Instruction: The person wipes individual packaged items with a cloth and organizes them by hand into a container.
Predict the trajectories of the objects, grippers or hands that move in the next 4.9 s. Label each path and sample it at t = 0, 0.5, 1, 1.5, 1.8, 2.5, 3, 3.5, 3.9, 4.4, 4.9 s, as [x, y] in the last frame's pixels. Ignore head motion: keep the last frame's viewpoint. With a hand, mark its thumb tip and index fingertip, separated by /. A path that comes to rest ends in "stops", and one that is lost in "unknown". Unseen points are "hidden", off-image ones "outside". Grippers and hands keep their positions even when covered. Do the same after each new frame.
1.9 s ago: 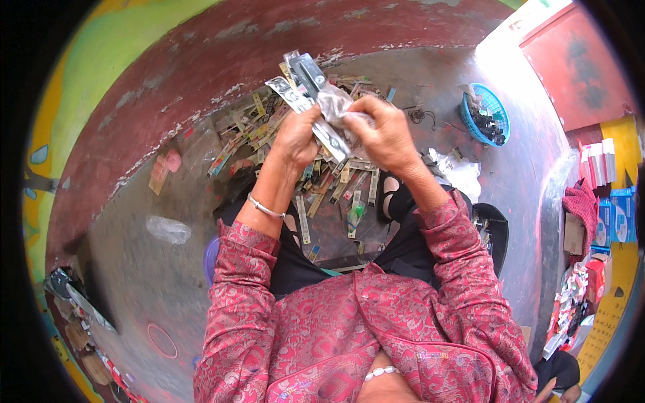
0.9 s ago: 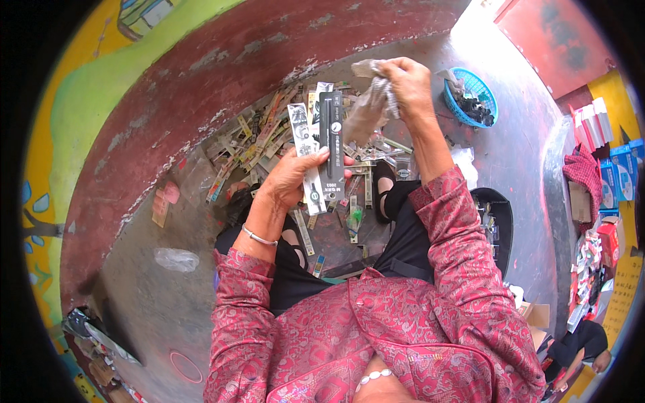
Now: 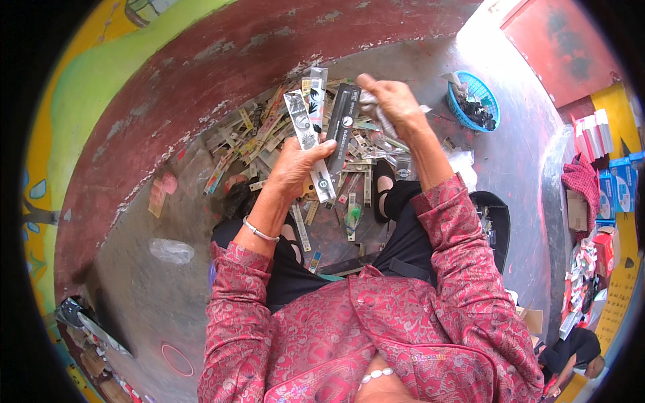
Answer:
grey-white cloth: [381, 113] [380, 111] [341, 90] [320, 117] [313, 123] [378, 127] [332, 136] [311, 110] [328, 131] [348, 158] [305, 127]
black pen packet with white back: [342, 126] [347, 111] [334, 119] [328, 133] [342, 107] [336, 113] [334, 107] [328, 100] [317, 96] [287, 104] [309, 91]
white patterned refill packet: [309, 146] [298, 147] [288, 140] [292, 140] [290, 147] [290, 150] [291, 149] [288, 145] [290, 147] [284, 145] [294, 146]
clear refill packet with black leaf print: [316, 99] [308, 98] [302, 94] [306, 98] [297, 103] [291, 108] [289, 102] [288, 103] [278, 106] [262, 119] [277, 105]
yellow refill packet: [305, 91] [297, 97] [291, 95] [296, 101] [287, 103] [281, 108] [280, 104] [279, 107] [267, 105] hidden hidden
left hand: [332, 144]/[334, 140] [320, 136]/[329, 129] [318, 136]/[319, 129] [319, 140]/[321, 127] [312, 139]/[315, 128] [312, 135]/[318, 123] [308, 131]/[317, 125] [297, 121]/[312, 118] [304, 123]/[310, 122] [291, 121]/[302, 118] [307, 129]/[314, 125]
right hand: [360, 83]/[360, 97] [375, 67]/[373, 73] [366, 88]/[360, 83] [332, 122]/[329, 119] [322, 144]/[321, 133] [401, 77]/[397, 70] [333, 131]/[328, 127] [322, 132]/[316, 126] [317, 146]/[309, 142] [346, 139]/[338, 136] [329, 124]/[324, 121]

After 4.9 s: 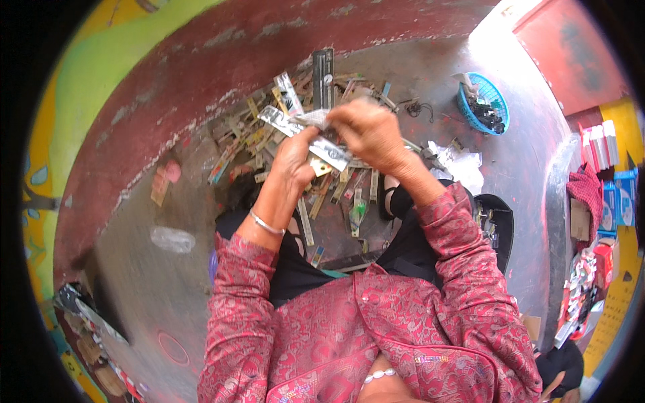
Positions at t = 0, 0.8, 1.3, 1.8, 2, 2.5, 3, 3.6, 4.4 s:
grey-white cloth: [317, 119] [411, 86] [404, 95] [397, 115] [394, 119] [392, 102] [322, 86] [403, 108] [354, 160]
black pen packet with white back: [322, 83] [368, 125] [353, 111] [371, 123] [361, 128] [336, 117] [336, 115] [340, 124] [299, 103]
white patterned refill packet: [304, 138] [316, 148] [308, 142] [293, 133] [334, 108] [304, 111] [303, 109] [305, 113] [262, 114]
clear refill packet with black leaf print: [289, 96] [329, 101] [310, 90] [308, 89] [346, 84] [313, 81] [311, 67] [317, 83] [237, 75]
yellow refill packet: hidden [320, 98] [299, 89] [298, 93] hidden hidden hidden hidden hidden
left hand: [318, 121]/[325, 118] [342, 147]/[341, 144] [333, 134]/[332, 129] [316, 118]/[329, 117] [351, 130]/[348, 129] [325, 117]/[337, 118] [316, 114]/[334, 116] [331, 127]/[342, 129] [282, 101]/[287, 96]
right hand: [343, 118]/[337, 114] [414, 59]/[406, 59] [423, 57]/[415, 64] [389, 76]/[390, 81] [375, 85]/[379, 98] [412, 55]/[405, 61] [336, 105]/[341, 101] [409, 66]/[413, 68] [341, 115]/[339, 127]

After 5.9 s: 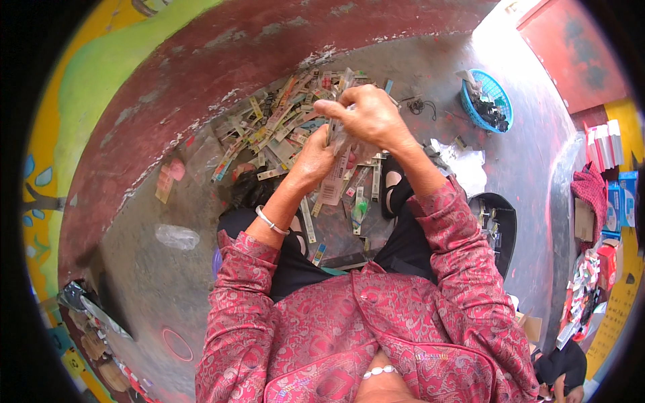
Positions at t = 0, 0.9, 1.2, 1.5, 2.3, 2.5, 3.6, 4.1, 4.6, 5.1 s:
grey-white cloth: [341, 136] [361, 116] [391, 109] [345, 93] [380, 158] [323, 131] [356, 141] [349, 134] [353, 83] [363, 134]
black pen packet with white back: [335, 171] [330, 148] [325, 150] [326, 156] [295, 130] [305, 133] [283, 135] [310, 118] [315, 120] [321, 129]
white patterned refill packet: hidden [350, 145] [347, 137] [346, 155] [300, 107] [303, 104] [364, 86] [329, 137] [335, 146] [336, 142]
clear refill packet with black leaf print: hidden [316, 99] [310, 101] [313, 97] [250, 98] [261, 98] [250, 93] [302, 73] [311, 71] [324, 74]
yellow refill packet: hidden [308, 106] [302, 105] [303, 104] [248, 105] [258, 104] [246, 102] [292, 81] [299, 84] [314, 79]
left hand: [347, 142]/[349, 138] [347, 143]/[350, 130] [343, 148]/[342, 138] [345, 151]/[345, 138] [302, 114]/[297, 102] [312, 116]/[307, 105] [287, 111]/[289, 110] [331, 128]/[334, 116] [337, 140]/[338, 129] [345, 142]/[345, 129]
right hand: [323, 107]/[348, 111] [352, 97]/[353, 100] [405, 55]/[401, 62] [350, 84]/[357, 83] [364, 106]/[368, 109] [325, 115]/[331, 114] [374, 78]/[372, 86] [342, 110]/[345, 121] [368, 75]/[375, 71] [341, 111]/[347, 118]

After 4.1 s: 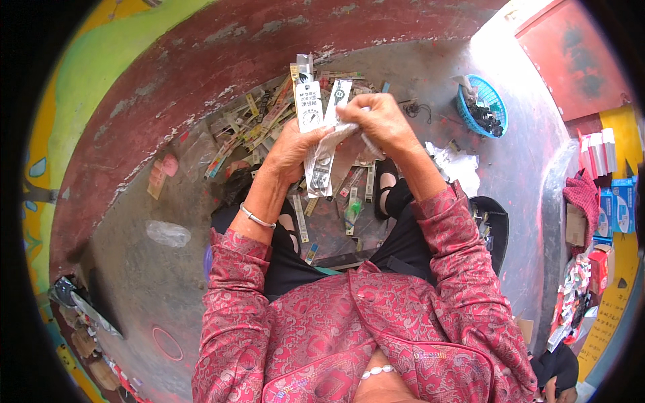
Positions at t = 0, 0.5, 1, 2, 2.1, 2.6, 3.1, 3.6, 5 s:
grey-white cloth: [348, 133] [355, 83] [363, 134] [350, 132] [351, 131] [378, 147] [388, 117] [387, 129] [355, 132]
black pen packet with white back: [310, 116] [315, 118] [321, 127] [325, 124] [326, 123] [338, 139] [344, 143] [343, 170] hidden
white patterned refill packet: [329, 136] [335, 145] [335, 140] [332, 135] [334, 135] [340, 150] [344, 155] [338, 165] [305, 134]
clear refill packet with black leaf print: [304, 71] [314, 69] [327, 72] [334, 71] [335, 70] [344, 92] [352, 93] [352, 105] [329, 99]
yellow refill packet: [294, 79] [301, 81] [316, 77] [322, 76] [323, 75] [332, 100] [339, 106] [339, 107] [266, 101]
left hand: [331, 126]/[334, 115] [337, 139]/[337, 128] [345, 141]/[344, 128] [346, 145]/[345, 132] [347, 148]/[346, 134] [353, 155]/[355, 140] [356, 154]/[361, 131] [353, 167]/[366, 149] [292, 104]/[305, 100]
right hand: [342, 110]/[345, 120] [370, 75]/[376, 72] [342, 110]/[348, 118] [341, 109]/[354, 107] [342, 107]/[354, 103] [366, 116]/[370, 120] [369, 93]/[373, 86] [361, 91]/[363, 93] [360, 99]/[360, 104]

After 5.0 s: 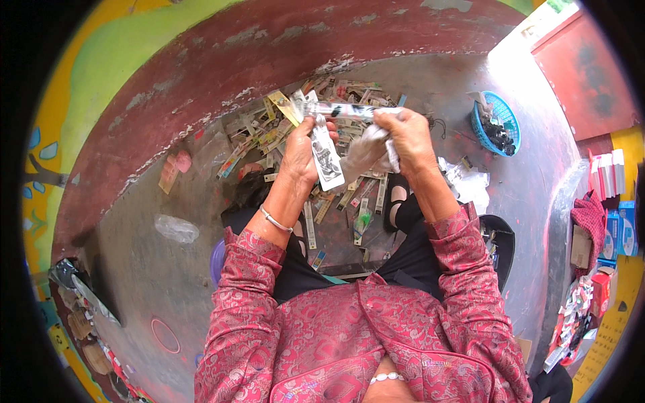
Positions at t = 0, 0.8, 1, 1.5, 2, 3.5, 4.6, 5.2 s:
grey-white cloth: [371, 146] [361, 165] [386, 163] [355, 144] [402, 110] [384, 145] [353, 189] [375, 172]
black pen packet with white back: hidden hidden hidden hidden [333, 116] [352, 124] [295, 110] [319, 113]
white patterned refill packet: [321, 144] [305, 137] [290, 134] [317, 130] [323, 136] [336, 140] [298, 134] [314, 137]
clear refill packet with black leaf print: [348, 111] [329, 114] [317, 112] [331, 110] [351, 142] [358, 165] [321, 128] [339, 137]
yellow refill packet: [284, 108] [260, 107] [245, 110] [287, 92] [303, 94] [325, 95] [259, 102] [288, 98]
left hand: [310, 114]/[323, 110] [305, 105]/[306, 107] [294, 103]/[294, 106] [338, 119]/[337, 115] [353, 133]/[347, 127] [363, 149]/[361, 140] [316, 110]/[313, 109] [342, 124]/[338, 122]
right hand: [378, 113]/[377, 118] [353, 126]/[354, 140] [397, 103]/[391, 114] [364, 129]/[367, 122] [409, 86]/[411, 86] [371, 119]/[371, 116] [343, 162]/[351, 167] [376, 126]/[379, 143]

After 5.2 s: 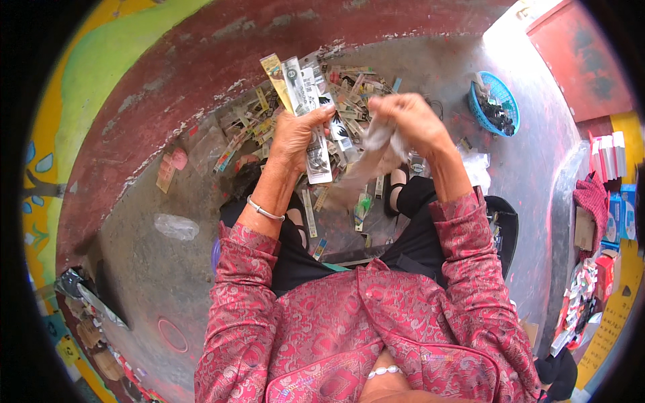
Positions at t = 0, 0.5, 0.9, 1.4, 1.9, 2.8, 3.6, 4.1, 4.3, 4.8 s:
grey-white cloth: [371, 153] [384, 130] [390, 129] [401, 128] [418, 103] [580, 261] [555, 397] [477, 97] [359, 103] [364, 116]
black pen packet with white back: [310, 96] [327, 98] [340, 100] [356, 102] [366, 95] hidden hidden [325, 86] [306, 86] [277, 85]
white patterned refill packet: [306, 121] [329, 126] [327, 128] [347, 105] [355, 96] hidden hidden [313, 93] [295, 93] [268, 94]
clear refill packet with black leaf print: [333, 119] [353, 125] [339, 104] [365, 120] [373, 121] hidden hidden [343, 109] [328, 112] [304, 106]
yellow refill packet: [277, 83] [306, 83] [315, 83] [334, 88] [340, 73] hidden hidden [291, 79] [274, 84] [244, 91]
left hand: [334, 106]/[331, 104] [354, 122]/[349, 115] [330, 108]/[345, 111] [358, 112]/[374, 117] [382, 117]/[379, 109] [373, 100]/[374, 103] [373, 106]/[374, 104] [340, 95]/[345, 90] [325, 93]/[328, 89] [298, 88]/[300, 83]
right hand: [370, 106]/[374, 123] [362, 110]/[366, 114] [380, 84]/[375, 86] [380, 95]/[384, 94] [430, 68]/[422, 74] [601, 281]/[605, 279] outside [520, 92]/[509, 84] [366, 72]/[365, 66] [362, 96]/[364, 101]

